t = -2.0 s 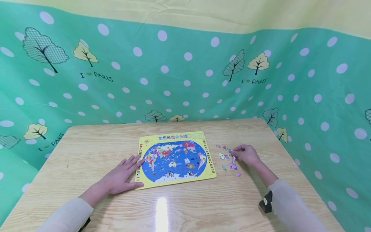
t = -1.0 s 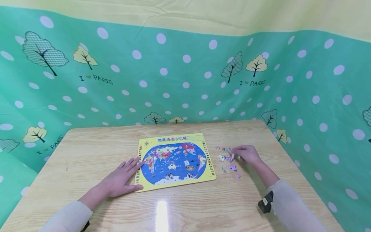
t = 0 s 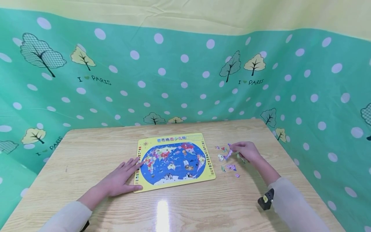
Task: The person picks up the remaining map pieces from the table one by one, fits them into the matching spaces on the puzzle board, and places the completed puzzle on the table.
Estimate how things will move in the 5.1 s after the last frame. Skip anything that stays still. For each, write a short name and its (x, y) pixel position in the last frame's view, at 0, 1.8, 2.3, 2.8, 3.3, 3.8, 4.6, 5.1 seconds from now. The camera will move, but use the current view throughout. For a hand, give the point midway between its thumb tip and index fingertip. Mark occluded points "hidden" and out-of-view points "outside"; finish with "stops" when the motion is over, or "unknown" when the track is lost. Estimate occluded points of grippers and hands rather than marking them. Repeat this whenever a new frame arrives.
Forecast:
long purple map piece: (230, 153) (216, 155) (212, 156) (207, 159) (203, 161) (201, 163) stops
right hand: (230, 148) (216, 150) (212, 152) (206, 154) (202, 156) (199, 158) stops

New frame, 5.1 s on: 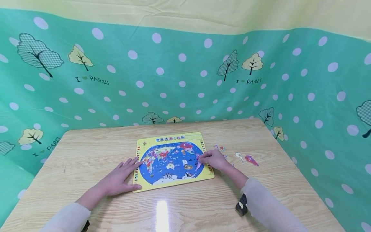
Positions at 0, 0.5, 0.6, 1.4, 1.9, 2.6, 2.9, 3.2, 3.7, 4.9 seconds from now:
right hand: (197, 161) (197, 161) (197, 161) (197, 162) (196, 162) (197, 162) (197, 161) (201, 157) (211, 152) (239, 151)

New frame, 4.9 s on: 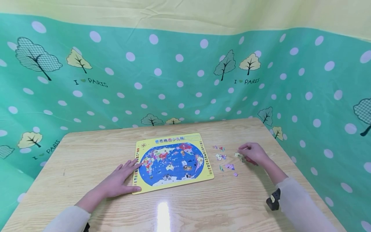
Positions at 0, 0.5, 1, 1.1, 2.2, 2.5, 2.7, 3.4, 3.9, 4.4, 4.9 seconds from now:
pale yellow map piece: (239, 156) (238, 156) (238, 155) (238, 155) (238, 155) (237, 154) (236, 153) (232, 152) (227, 151) (225, 151) (222, 151)
right hand: (238, 151) (238, 154) (237, 155) (237, 155) (237, 153) (237, 152) (237, 151) (232, 150) (228, 149) (225, 149) (222, 149)

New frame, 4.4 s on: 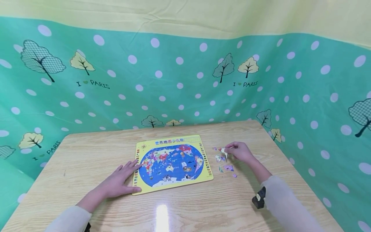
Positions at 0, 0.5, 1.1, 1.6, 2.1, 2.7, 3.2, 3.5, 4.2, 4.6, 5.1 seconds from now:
pale yellow map piece: (224, 151) (221, 151) (217, 152) (213, 153) (210, 153) (205, 155) (203, 155) (201, 156) (200, 157) stops
right hand: (224, 150) (222, 150) (217, 151) (213, 151) (209, 152) (204, 153) (203, 154) (201, 155) (200, 157) stops

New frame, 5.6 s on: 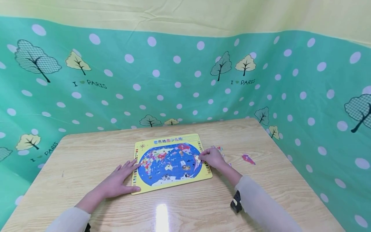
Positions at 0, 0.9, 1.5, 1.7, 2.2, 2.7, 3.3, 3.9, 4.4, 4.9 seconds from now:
right hand: (198, 158) (198, 158) (197, 158) (196, 159) (196, 160) (196, 160) (196, 160) (202, 155) (213, 152) (218, 151)

